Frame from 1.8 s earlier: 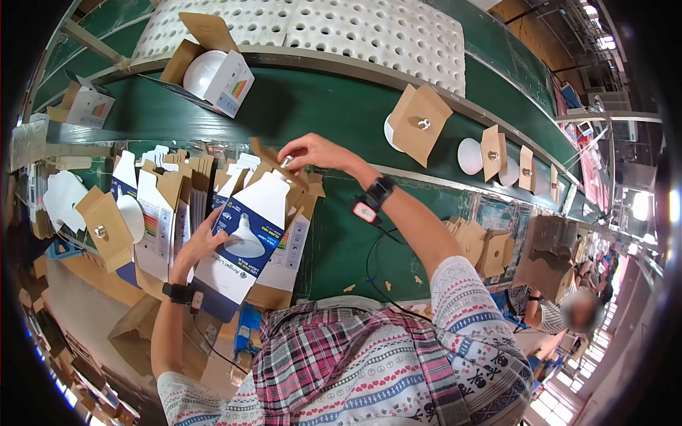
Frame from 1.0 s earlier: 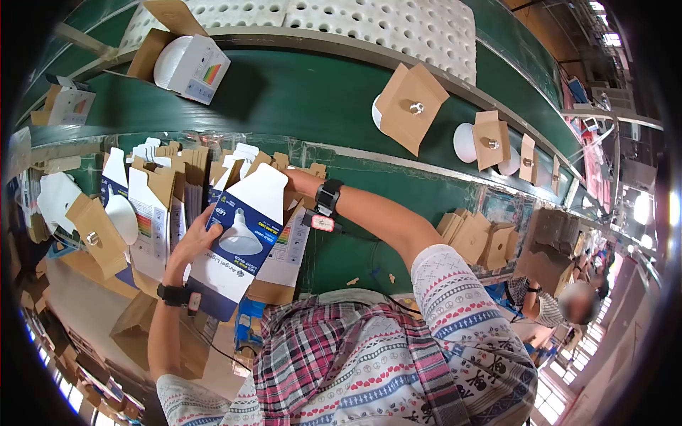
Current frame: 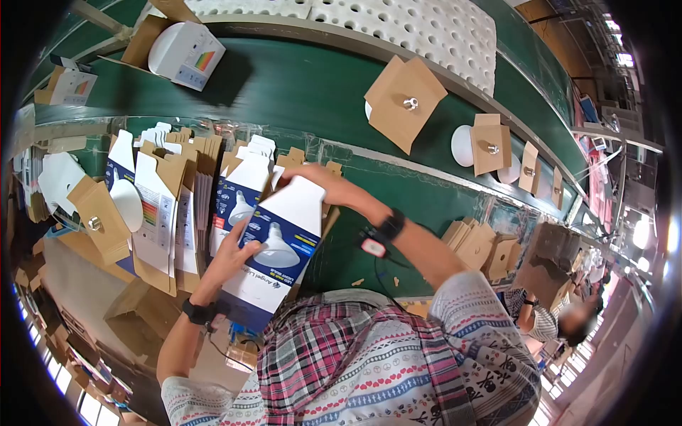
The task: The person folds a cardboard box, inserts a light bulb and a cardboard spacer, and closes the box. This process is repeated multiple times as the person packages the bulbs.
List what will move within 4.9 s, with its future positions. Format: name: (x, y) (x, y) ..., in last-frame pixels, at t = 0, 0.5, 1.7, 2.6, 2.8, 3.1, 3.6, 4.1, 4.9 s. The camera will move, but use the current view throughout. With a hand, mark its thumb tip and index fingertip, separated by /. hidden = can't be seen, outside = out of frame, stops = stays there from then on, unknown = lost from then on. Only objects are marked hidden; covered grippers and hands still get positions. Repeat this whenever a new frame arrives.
blue and white bulb box: (271, 256) (261, 252) (264, 250) (266, 257) (245, 259) (276, 282) (262, 267) hidden (218, 44)
light bulb with cardboard spacer: hidden hidden hidden hidden hidden (277, 276) (266, 262) (239, 180) (216, 44)
light bulb with cardboard spacer: (405, 103) (405, 103) (405, 103) (405, 103) (405, 103) (405, 103) (405, 103) (238, 70) (378, 227)
left hand: (260, 244)/(253, 221) (234, 244)/(229, 222) (256, 215)/(257, 207) (244, 302)/(239, 301) (199, 283)/(202, 275) (196, 200)/(222, 230) (162, 204)/(186, 209) (258, 74)/(257, 58) (384, 232)/(392, 223)
right hand: (291, 187)/(287, 188) (305, 189)/(289, 188) (273, 232)/(276, 208) (279, 217)/(283, 209) (275, 182)/(276, 196) (326, 216)/(333, 189) (292, 267)/(290, 254) (509, 99)/(505, 56) (250, 85)/(229, 70)

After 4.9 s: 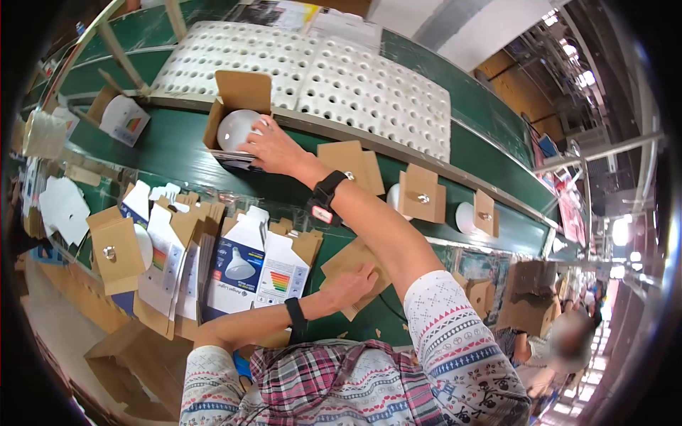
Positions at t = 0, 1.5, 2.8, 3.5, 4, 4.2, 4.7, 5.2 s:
blue and white bulb box: (240, 130) (173, 147) stops
blue and white bulb box: (261, 266) (258, 279) (242, 301) (249, 310) (242, 309) (240, 308) (235, 306) (240, 311)
light bulb with cardboard spacer: (239, 130) (175, 148) (175, 148) (175, 148) (175, 148) (175, 148) (175, 148) hidden
light bulb with cardboard spacer: (418, 195) (418, 195) (418, 195) (341, 183) (299, 181) (264, 208) (245, 231) (245, 242)
left hand: (361, 282)/(367, 274) (272, 308)/(258, 293) (217, 306)/(193, 268) (246, 301)/(225, 269) (234, 297)/(222, 269) (230, 297)/(220, 268) (222, 294)/(217, 268) (231, 297)/(219, 268)
right hand: (255, 163)/(240, 149) (377, 270)/(371, 262) (274, 266)/(265, 265) (346, 187)/(339, 180) (313, 176)/(311, 170) (274, 198)/(270, 194) (250, 231)/(248, 232) (258, 251)/(254, 249)

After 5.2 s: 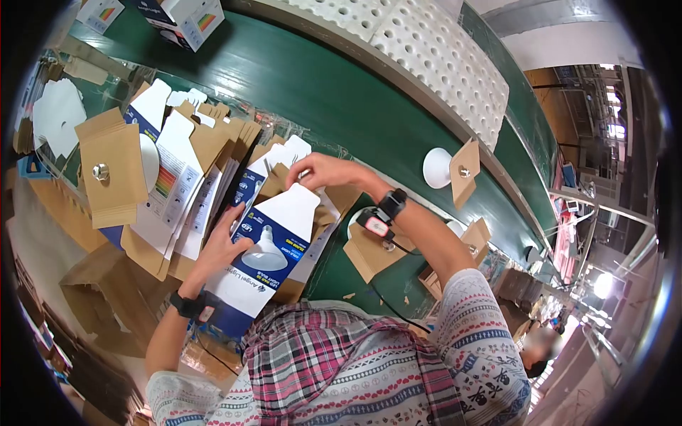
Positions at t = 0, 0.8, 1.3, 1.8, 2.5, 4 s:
blue and white bulb box: (259, 261) (261, 253) (267, 239) (271, 238) (275, 244) (291, 203)
light bulb with cardboard spacer: (293, 181) hidden hidden hidden hidden (305, 227)
left hand: (251, 242)/(239, 203) (257, 226)/(249, 176) (242, 198)/(239, 175) (260, 179)/(261, 179) (260, 186)/(267, 178) (220, 231)/(233, 217)
right hand: (299, 193)/(293, 189) (277, 191)/(266, 195) (326, 148)/(293, 163) (283, 180)/(281, 180) (285, 208)/(290, 188) (376, 162)/(376, 142)

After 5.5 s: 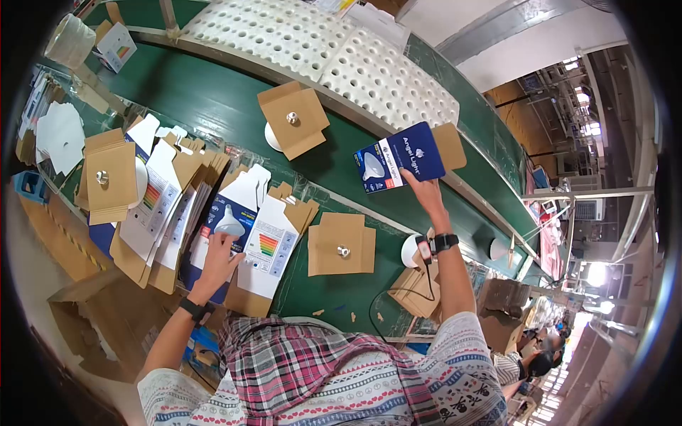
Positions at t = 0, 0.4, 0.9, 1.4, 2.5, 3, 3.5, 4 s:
blue and white bulb box: (403, 159) (376, 153) stops
blue and white bulb box: (249, 240) (249, 240) (249, 239) (239, 255) (230, 266) stops
light bulb with cardboard spacer: (291, 120) (291, 120) (291, 120) (291, 120) (237, 109) (279, 190) (273, 199) (262, 200)
left hand: (240, 256)/(235, 238) (241, 263)/(230, 232) (242, 266)/(225, 228) (233, 241)/(218, 196) (237, 246)/(213, 214) (232, 247)/(213, 214) (233, 246)/(217, 218) (232, 241)/(220, 220)
right hand: (401, 174)/(415, 158) (401, 208)/(394, 204) (277, 212)/(276, 200) (280, 227)/(277, 225) (248, 117)/(250, 112) (272, 193)/(269, 192) (272, 211)/(269, 209) (259, 217)/(255, 214)

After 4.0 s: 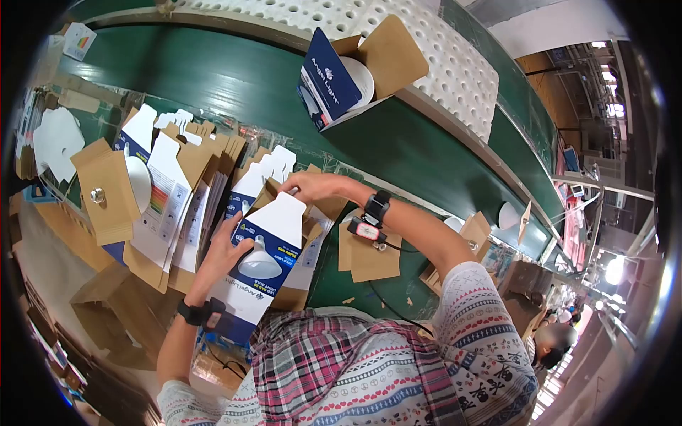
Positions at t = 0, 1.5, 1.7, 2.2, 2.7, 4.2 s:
blue and white bulb box: (256, 266) (248, 254) (243, 257) (255, 246) (261, 254) (263, 262)
left hand: (255, 242)/(239, 215) (220, 225)/(225, 217) (214, 232)/(217, 221) (235, 202)/(224, 180) (238, 206)/(237, 191) (246, 204)/(253, 202)
right hand: (285, 210)/(279, 206) (295, 158)/(287, 172) (283, 172)/(273, 179) (278, 173)/(269, 182) (278, 185)/(272, 194) (277, 202)/(281, 193)

